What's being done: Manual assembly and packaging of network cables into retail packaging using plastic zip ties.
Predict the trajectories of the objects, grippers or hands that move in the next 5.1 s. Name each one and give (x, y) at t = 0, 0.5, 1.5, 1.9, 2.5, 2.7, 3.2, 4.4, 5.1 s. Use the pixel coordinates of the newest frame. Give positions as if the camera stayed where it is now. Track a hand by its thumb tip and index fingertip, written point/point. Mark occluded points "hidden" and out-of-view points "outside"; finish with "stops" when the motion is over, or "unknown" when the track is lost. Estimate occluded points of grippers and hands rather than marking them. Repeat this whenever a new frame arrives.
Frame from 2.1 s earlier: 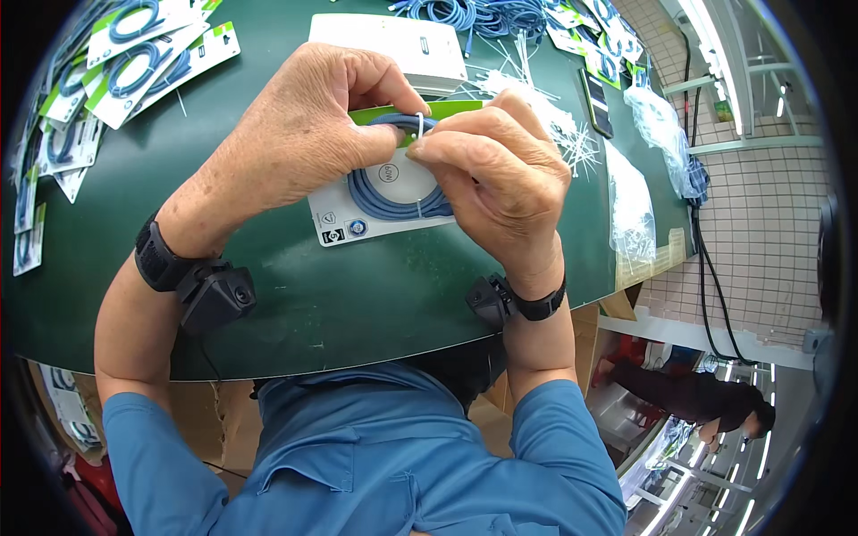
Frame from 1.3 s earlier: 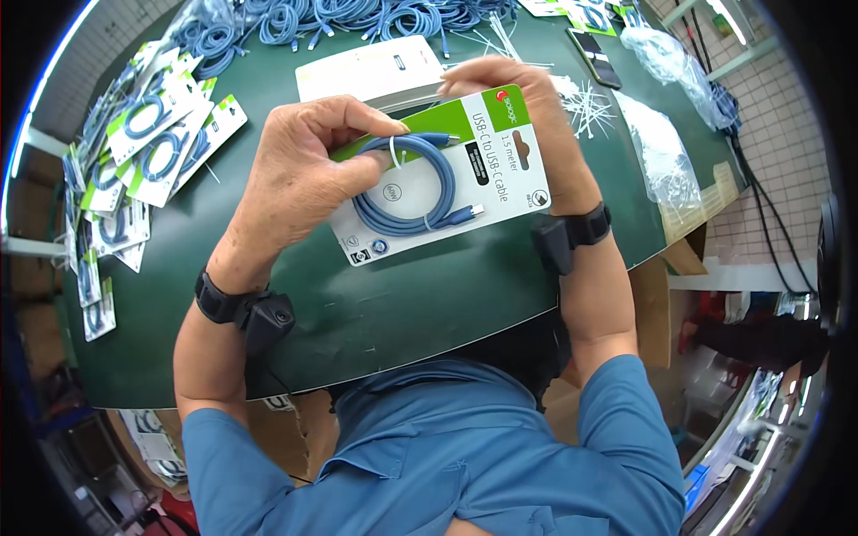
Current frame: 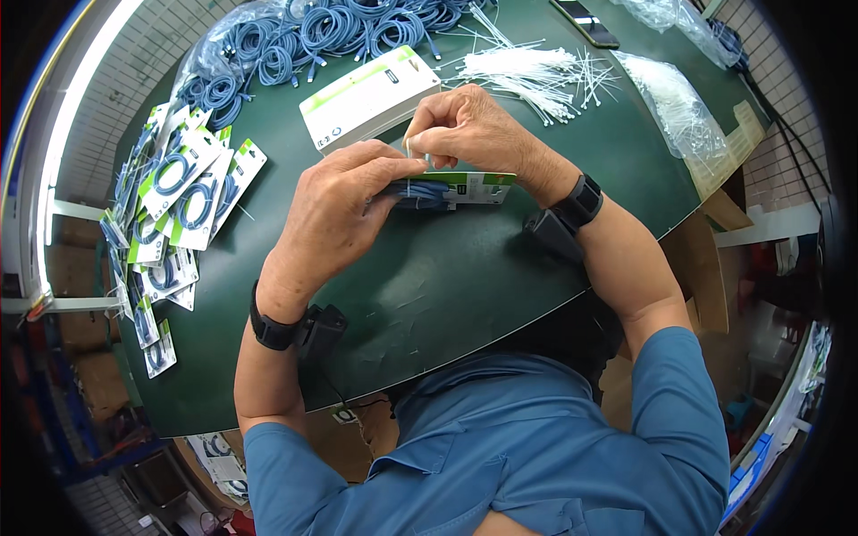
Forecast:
green and white retail card with coiled blue cable: (440, 189) (442, 185) (371, 112) (379, 122) (388, 105) (387, 109) (391, 102) (395, 89) (373, 163)
left hand: (389, 199)/(419, 161) (421, 203)/(424, 171) (353, 131)/(342, 107) (350, 136)/(349, 110) (369, 130)/(366, 107) (396, 143)/(393, 125) (409, 168)/(401, 130) (365, 133)/(345, 102) (373, 149)/(314, 70)
right hand: (416, 144)/(416, 151) (416, 145)/(418, 155) (398, 125)/(384, 110) (408, 130)/(385, 124) (408, 107)/(397, 104) (408, 114)/(396, 108) (405, 110)/(395, 104) (413, 103)/(403, 87) (409, 152)/(398, 112)

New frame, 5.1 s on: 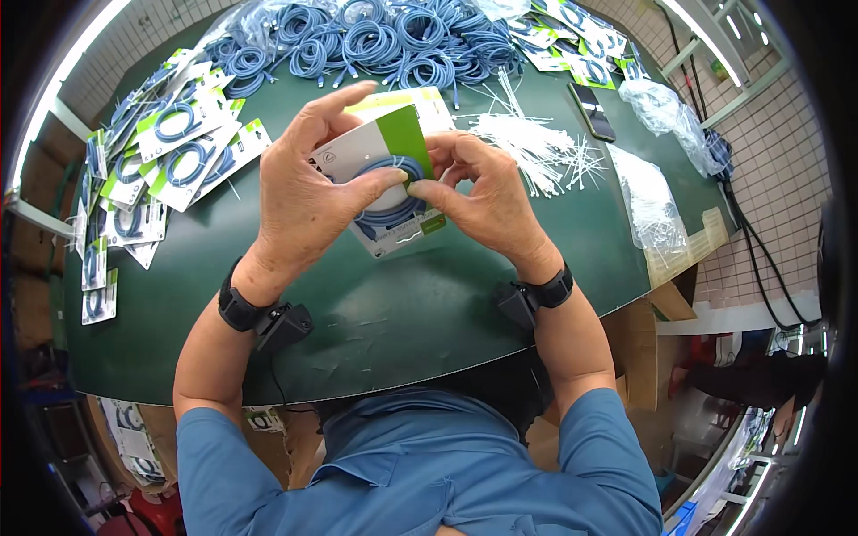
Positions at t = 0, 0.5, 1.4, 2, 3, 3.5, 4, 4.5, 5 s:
green and white retail card with coiled blue cable: (386, 185) (395, 170) (405, 162) (406, 169) (411, 189) (351, 223) (329, 229) (322, 222) (406, 225)
white zip tie: hidden hidden hidden hidden (455, 154) (450, 213) (421, 252) (408, 250) (449, 200)
left hand: (392, 172)/(370, 82) (385, 168)/(381, 133) (388, 168)/(380, 141) (395, 173)/(387, 144) (402, 205)/(405, 184) (363, 256)/(349, 242) (352, 257)/(332, 244) (353, 253)/(336, 242) (406, 231)/(420, 225)
right hand: (419, 185)/(420, 146) (425, 180)/(426, 148) (482, 154)/(487, 149) (482, 155)/(491, 153) (459, 150)/(459, 148) (408, 220)/(407, 207) (384, 258)/(383, 244) (379, 254)/(376, 243) (433, 227)/(433, 213)

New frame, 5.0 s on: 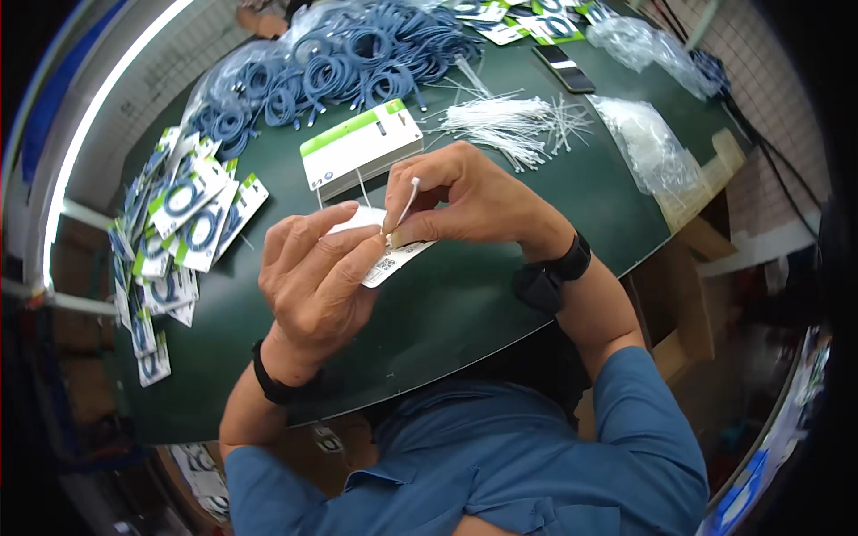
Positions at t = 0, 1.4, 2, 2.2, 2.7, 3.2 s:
green and white retail card with coiled blue cable: (369, 241) (401, 184) (375, 166) (377, 168) (381, 168) (386, 171)
white zip tie: (405, 208) (404, 150) (376, 176) (376, 170) (380, 170) (385, 172)
left hand: (373, 246)/(377, 238) (387, 153)/(388, 131) (358, 143)/(353, 120) (362, 145)/(355, 120) (358, 147)/(353, 120) (363, 148)/(359, 124)
right hand: (398, 236)/(393, 224) (408, 160)/(414, 153) (379, 214)/(395, 204) (372, 221)/(394, 207) (379, 223)/(406, 208) (386, 213)/(412, 196)

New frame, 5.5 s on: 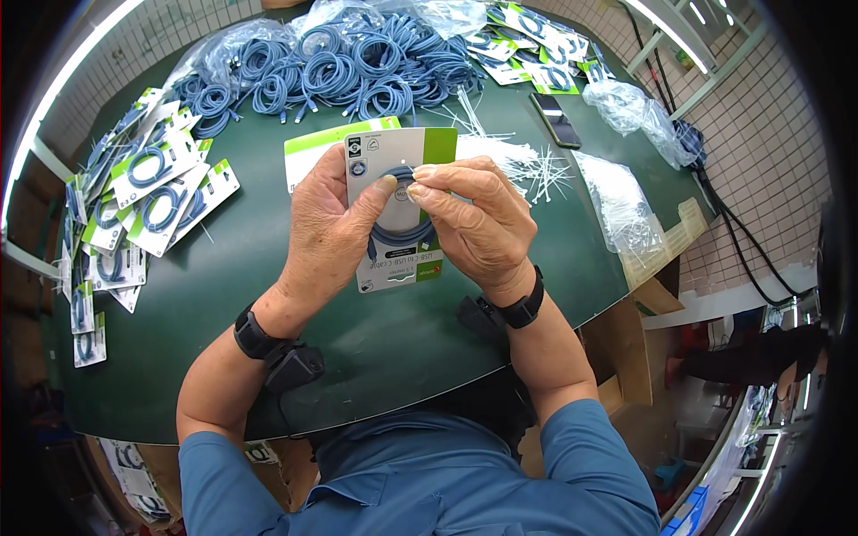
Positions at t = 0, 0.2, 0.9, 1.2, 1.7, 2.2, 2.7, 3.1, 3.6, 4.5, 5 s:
green and white retail card with coiled blue cable: (399, 210) (399, 211) (399, 212) (399, 212) (399, 215) (395, 215) (411, 227) (415, 231) (406, 235) (373, 206) (384, 204)
white zip tie: (410, 182) (409, 182) (405, 180) (404, 179) (410, 189) (410, 195) (419, 203) (423, 212) (411, 205) (366, 165) (375, 158)

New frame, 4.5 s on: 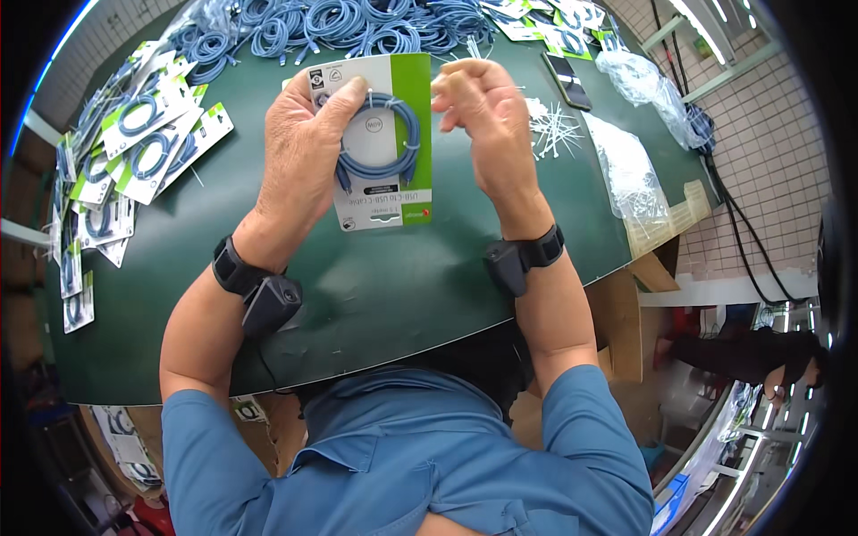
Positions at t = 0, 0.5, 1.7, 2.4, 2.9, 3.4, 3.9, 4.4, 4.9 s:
green and white retail card with coiled blue cable: (375, 142) (386, 141) (361, 103) (357, 102) (408, 105) (395, 145) (161, 203) (99, 297) (99, 297)
left hand: (362, 85)/(365, 79) (381, 97)/(376, 79) (378, 136)/(385, 116) (360, 122)/(364, 104) (397, 135)/(407, 92) (387, 208)/(389, 199) (159, 254)/(165, 233) (162, 265)/(172, 248) (184, 246)/(182, 208)
right hand: (453, 77)/(442, 78) (405, 105)/(397, 102) (395, 88)/(401, 86) (397, 86)/(400, 89) (437, 101)/(441, 81) (428, 116)/(404, 106) (426, 99)/(403, 110) (383, 126)/(372, 139) (385, 129)/(377, 134)

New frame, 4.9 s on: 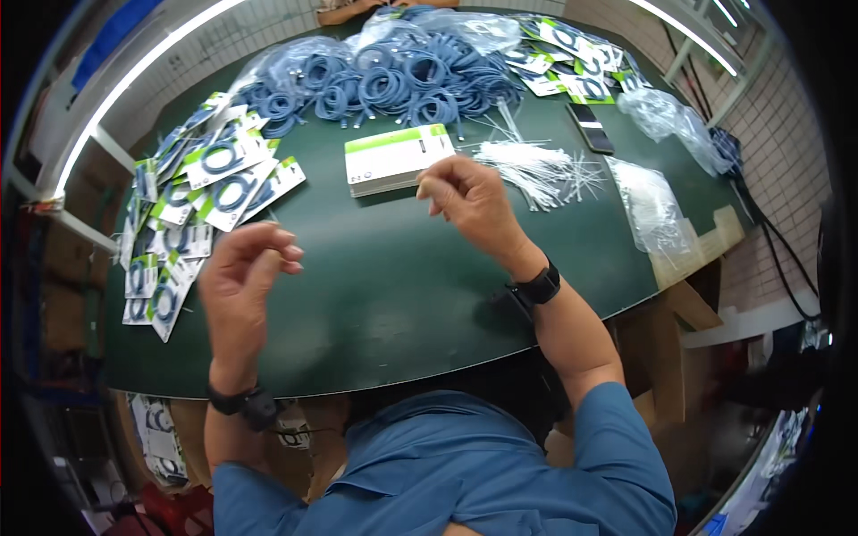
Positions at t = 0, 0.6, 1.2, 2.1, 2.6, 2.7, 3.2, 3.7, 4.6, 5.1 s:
coiled blue cable: hidden hidden hidden hidden hidden hidden hidden (382, 86) (431, 68) (439, 136)
left hand: (271, 252)/(273, 225) (151, 471)/(120, 404) (147, 474)/(128, 438) (170, 504)/(142, 479) (165, 487)/(141, 466) (173, 479)/(147, 461) (349, 64)/(349, 53) (371, 103)/(386, 95) (408, 52)/(426, 65) (407, 123)/(434, 122)
right hand: (428, 180)/(423, 184) (653, 394)/(671, 359) (653, 411)/(667, 377) (664, 391)/(673, 373) (697, 323)/(694, 328) (703, 359)/(699, 351) (439, 142)/(437, 142) (442, 174)/(444, 173) (454, 151)/(442, 156) (455, 144)/(440, 142)

